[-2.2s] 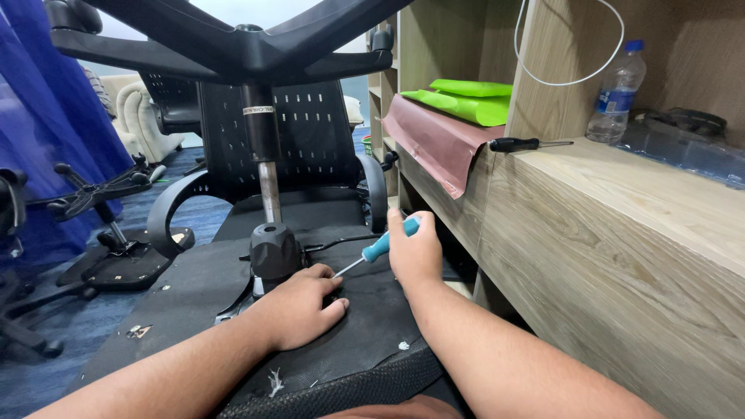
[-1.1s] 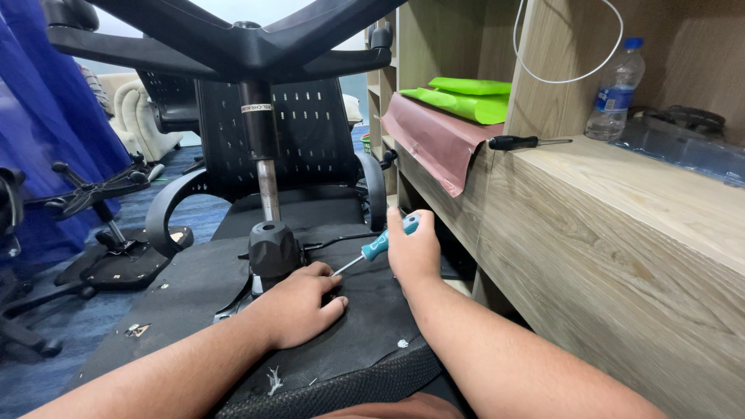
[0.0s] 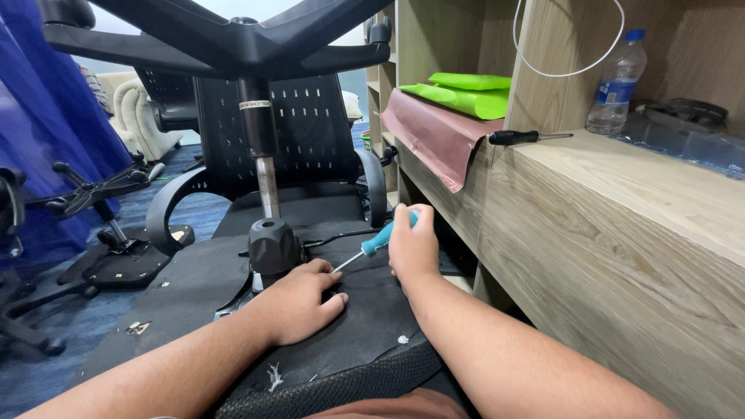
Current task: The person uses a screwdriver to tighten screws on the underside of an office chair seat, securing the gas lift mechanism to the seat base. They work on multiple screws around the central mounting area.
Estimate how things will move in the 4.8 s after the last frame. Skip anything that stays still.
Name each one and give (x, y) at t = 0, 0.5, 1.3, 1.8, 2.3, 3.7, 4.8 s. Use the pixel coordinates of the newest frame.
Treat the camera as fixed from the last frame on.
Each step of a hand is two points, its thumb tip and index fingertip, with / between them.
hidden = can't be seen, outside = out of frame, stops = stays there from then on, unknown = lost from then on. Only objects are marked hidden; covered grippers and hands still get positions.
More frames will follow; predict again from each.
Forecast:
teal-handled screwdriver: (377, 242) (377, 243) (378, 242) (377, 238) (377, 242) (381, 242) (365, 226)
right hand: (400, 213)/(404, 215) (398, 209)/(406, 217) (392, 206)/(406, 206) (404, 215)/(405, 207) (394, 214)/(403, 212) (397, 212)/(411, 206) (377, 205)/(377, 190)

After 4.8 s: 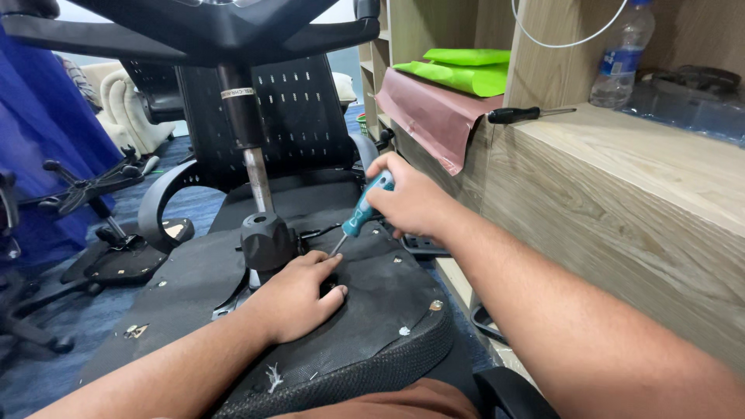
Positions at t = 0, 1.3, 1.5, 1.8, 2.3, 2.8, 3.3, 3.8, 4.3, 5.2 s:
right hand: (370, 195)/(370, 179) (342, 171)/(354, 179) (353, 182)/(356, 179) (350, 172)/(365, 183) (342, 177)/(354, 176) (350, 178)/(364, 178) (349, 188)/(353, 175) (352, 184)/(367, 180) (343, 178)/(367, 175) (342, 177)/(358, 178)

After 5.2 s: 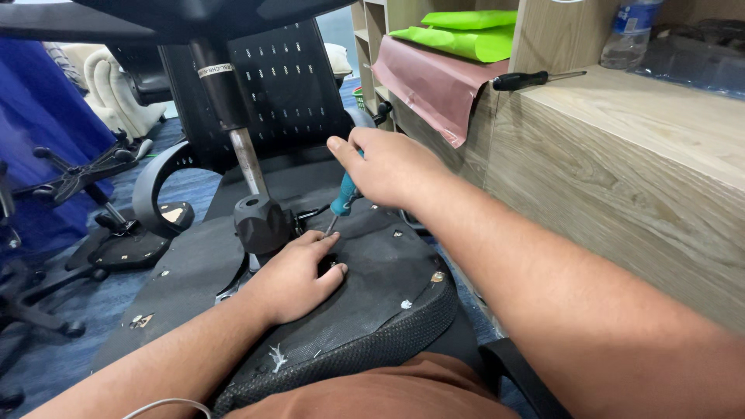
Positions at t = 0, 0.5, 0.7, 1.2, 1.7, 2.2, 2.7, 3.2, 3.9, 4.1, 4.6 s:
teal-handled screwdriver: (345, 197) (341, 196) (335, 191) (321, 192) (313, 196) (324, 182) (337, 180) (335, 181) (328, 181) stops
right hand: (335, 151)/(352, 152) (330, 152)/(345, 158) (335, 175)/(334, 151) (284, 155)/(311, 156) (284, 154)/(294, 142) (305, 140)/(318, 139) (327, 145)/(336, 145) (327, 147)/(336, 141) (319, 140)/(326, 140) (304, 131)/(327, 132) (291, 140)/(316, 132)

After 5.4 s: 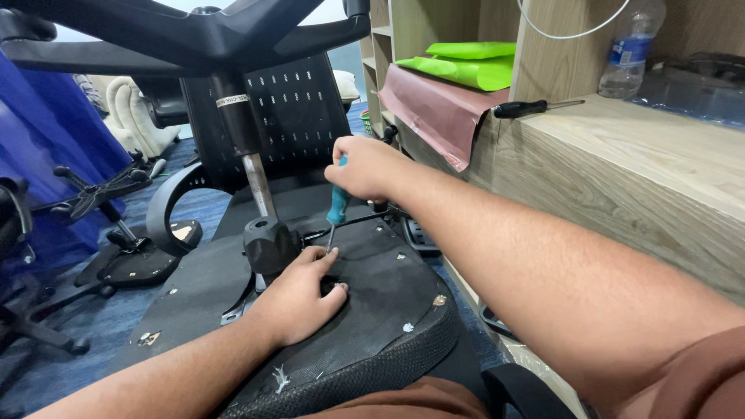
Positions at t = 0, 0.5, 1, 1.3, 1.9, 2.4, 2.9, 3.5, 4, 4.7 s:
right hand: (319, 170)/(336, 163) (347, 173)/(356, 175) (349, 172)/(357, 183) (344, 171)/(352, 178) (341, 171)/(355, 180) (336, 169)/(341, 172) (337, 167)/(345, 174) (329, 172)/(342, 163) (330, 165)/(344, 173) (334, 165)/(350, 175)

